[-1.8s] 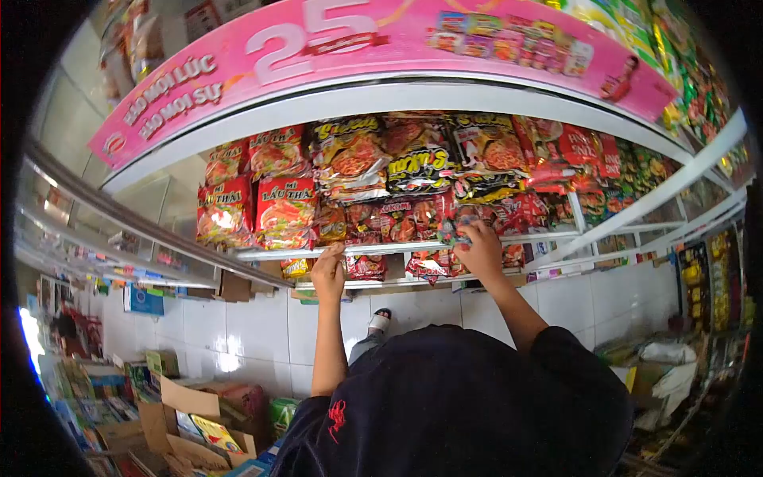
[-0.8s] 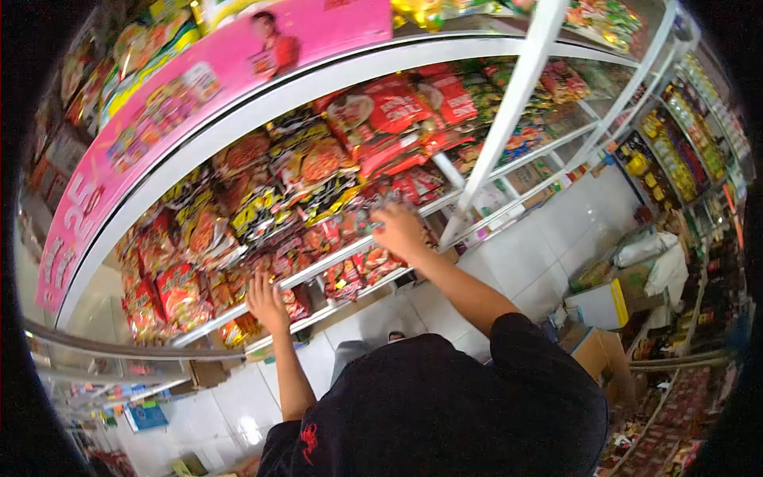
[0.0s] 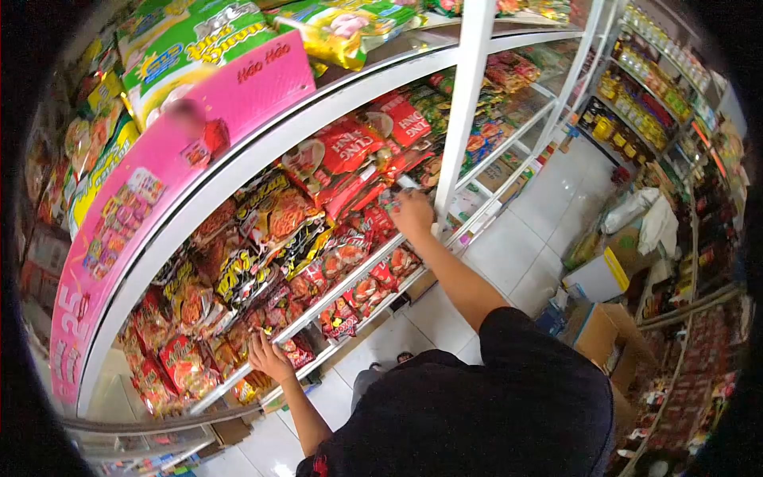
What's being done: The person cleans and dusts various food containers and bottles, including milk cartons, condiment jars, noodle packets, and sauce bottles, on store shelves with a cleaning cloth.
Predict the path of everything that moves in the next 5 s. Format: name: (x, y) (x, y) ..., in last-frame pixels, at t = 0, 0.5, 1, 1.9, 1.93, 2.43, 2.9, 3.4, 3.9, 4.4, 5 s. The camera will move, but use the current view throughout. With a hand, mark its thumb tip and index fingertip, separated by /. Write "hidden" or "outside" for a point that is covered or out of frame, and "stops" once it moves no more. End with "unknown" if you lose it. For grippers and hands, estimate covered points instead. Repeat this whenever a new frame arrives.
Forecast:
multicolored woven cleaning cloth: (395, 204) (354, 298) (491, 307) (544, 193) (544, 188) (601, 155) (625, 139) (643, 134) (666, 168) (672, 178) (666, 162)
left hand: (272, 342)/(259, 331) (288, 341)/(279, 332) (480, 318)/(479, 301) (542, 174)/(539, 178) (542, 171)/(539, 175) (600, 152)/(599, 153) (620, 134)/(618, 128) (614, 116)/(613, 113) (653, 138)/(654, 139) (697, 160)/(698, 162) (712, 180)/(713, 179)
right hand: (393, 211)/(398, 200) (363, 309)/(361, 296) (493, 313)/(494, 300) (580, 192)/(576, 190) (581, 187)/(578, 185) (604, 159)/(607, 157) (631, 147)/(632, 146) (647, 137)/(648, 137) (666, 169)/(669, 171) (674, 181)/(675, 183) (669, 162)/(669, 165)

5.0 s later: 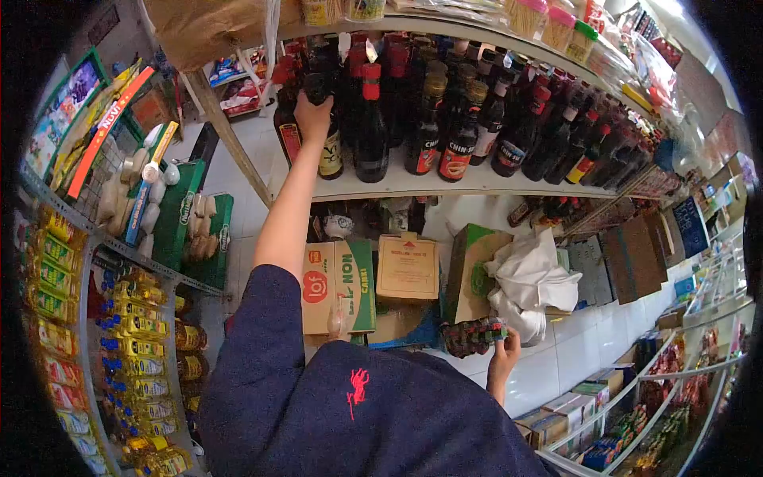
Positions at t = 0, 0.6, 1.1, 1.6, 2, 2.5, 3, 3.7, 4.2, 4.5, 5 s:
multicolored woven cleaning cloth: (473, 336) (463, 290) (348, 286) (342, 278) (346, 276) (352, 301) (357, 301) (355, 286) (349, 288) (347, 299) (356, 298)
dark sauce bottle with yellow label and black cap: (327, 141) (331, 216) (349, 278) (346, 266) (344, 264) (356, 265) (351, 265) (346, 264) stops
left hand: (332, 96)/(312, 87) (347, 211)/(333, 204) (355, 279)/(350, 266) (354, 277)/(344, 258) (341, 269)/(344, 259) (350, 274)/(338, 251) (355, 282)/(337, 254) (354, 281)/(335, 253) (345, 278)/(340, 268) (336, 273)/(336, 264) (349, 260)/(328, 238)
right hand: (499, 333)/(501, 326) (478, 303)/(478, 287) (355, 277)/(349, 258) (331, 264)/(337, 257) (329, 239)/(332, 247) (341, 276)/(352, 240) (347, 282)/(345, 247) (349, 266)/(336, 237) (329, 269)/(330, 254) (323, 262)/(333, 253) (336, 278)/(335, 260)

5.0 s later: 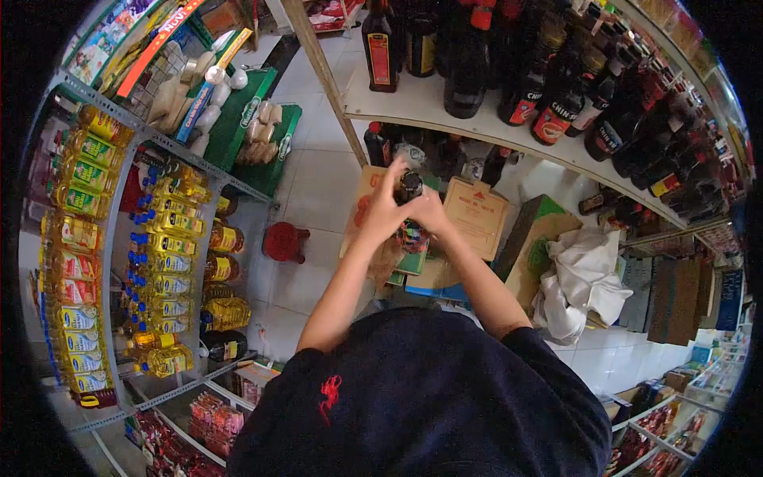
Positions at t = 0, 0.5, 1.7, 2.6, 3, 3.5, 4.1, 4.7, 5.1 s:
multicolored woven cleaning cloth: (412, 236) (407, 243) (404, 253) (420, 248) (416, 252) (426, 221) (410, 229) (412, 233) (416, 257)
dark sauce bottle with yellow label and black cap: (409, 199) (409, 209) (394, 226) (415, 219) (405, 225) (416, 223) (396, 225) (405, 223) (404, 235)
left hand: (418, 192)/(401, 162) (415, 198)/(403, 183) (377, 238)/(368, 215) (427, 220)/(416, 204) (395, 220)/(383, 207) (418, 225)/(409, 205) (401, 221)/(383, 208) (408, 201)/(396, 202) (394, 212)/(373, 206)
right hand: (397, 209)/(400, 189) (418, 223)/(419, 211) (398, 218)/(395, 226) (423, 212)/(408, 212) (411, 224)/(404, 229) (422, 215)/(416, 199) (406, 224)/(404, 208) (414, 219)/(412, 207) (417, 236)/(411, 233)

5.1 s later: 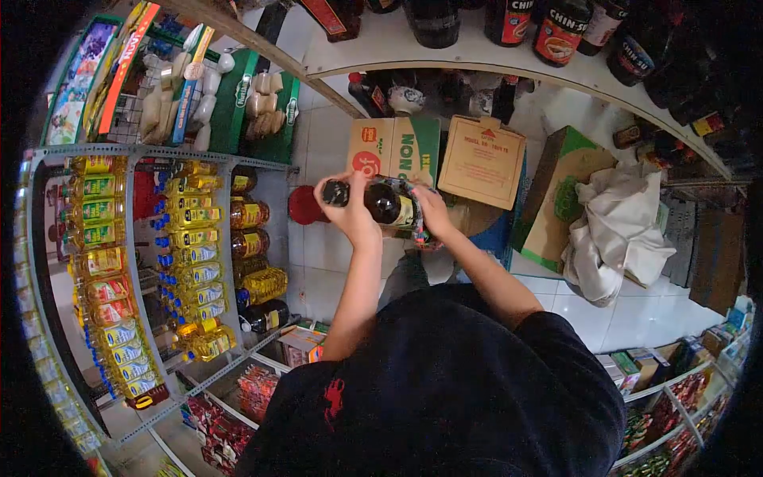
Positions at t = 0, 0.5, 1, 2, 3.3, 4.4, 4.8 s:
multicolored woven cleaning cloth: (418, 215) (398, 213) (391, 205) (385, 238) (391, 263) (362, 256) (459, 220)
dark sauce bottle with yellow label and black cap: (381, 202) (371, 198) (357, 207) (348, 228) (227, 278) (281, 243) (248, 134)
left hand: (365, 178)/(340, 176) (374, 215)/(376, 188) (342, 189)/(324, 181) (366, 208)/(343, 203) (175, 258)/(176, 219) (318, 191)/(294, 186) (237, 117)/(226, 101)
right hand: (415, 192)/(411, 188) (393, 197)/(389, 180) (391, 190)/(390, 177) (383, 204)/(370, 206) (399, 184)/(365, 174) (363, 190)/(345, 196) (475, 210)/(476, 202)

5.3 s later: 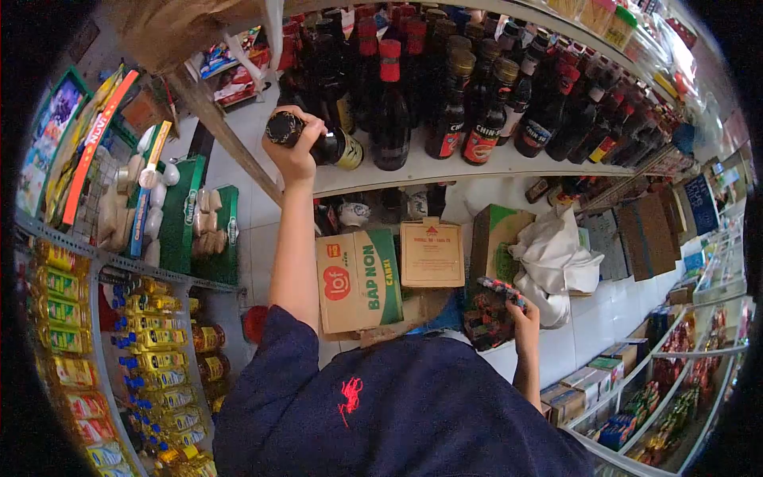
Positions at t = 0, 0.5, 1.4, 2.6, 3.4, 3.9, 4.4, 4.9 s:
multicolored woven cleaning cloth: (492, 312) (484, 303) (461, 260) (422, 337) (362, 323) (343, 339) (324, 356) (317, 333)
dark sauce bottle with yellow label and black cap: (327, 143) (340, 134) (344, 124) stops
large dark Chin-Su bottle with red cap: (389, 122) (389, 122) (389, 122) (389, 122) (389, 122) (389, 122) (394, 120) (428, 197)
left hand: (315, 121)/(304, 114) (343, 99)/(335, 103) (354, 79)/(322, 64) (423, 347)/(417, 325) (354, 315)/(345, 302) (333, 334)/(327, 318) (320, 363)/(311, 351) (315, 335)/(305, 323)
right hand: (508, 302)/(503, 298) (503, 296)/(499, 286) (474, 253)/(467, 247) (434, 359)/(424, 326) (577, 471)/(556, 471) (446, 140)/(440, 113) (379, 67)/(386, 60) (440, 129)/(454, 127)

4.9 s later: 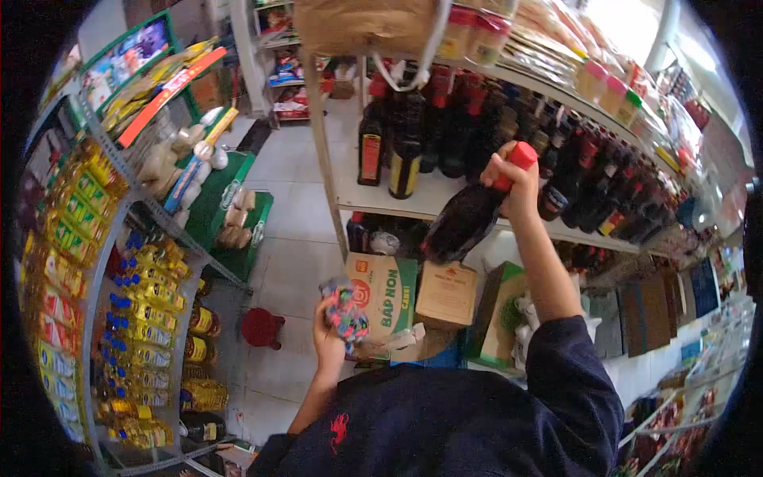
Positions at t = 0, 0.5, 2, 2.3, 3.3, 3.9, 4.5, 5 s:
multicolored woven cleaning cloth: (345, 312) (435, 284) (434, 325) (409, 308) (472, 307) (434, 324) (460, 299) (418, 321)
large dark Chin-Su bottle with red cap: (469, 215) (493, 280) (495, 317) (482, 308) (480, 326) (484, 327) (490, 313) (478, 328)
left hand: (342, 314)/(336, 300) (444, 284)/(454, 258) (432, 274)/(461, 277) (409, 269)/(441, 272) (469, 295)/(479, 286) (461, 285)/(479, 298) (475, 280)/(477, 280) (455, 302)/(461, 306)
right hand: (491, 159)/(499, 161) (523, 267)/(531, 266) (562, 317)/(566, 314) (570, 292)/(569, 290) (481, 340)/(497, 333) (506, 350)/(524, 338) (530, 313)/(539, 305) (533, 342)/(542, 329)

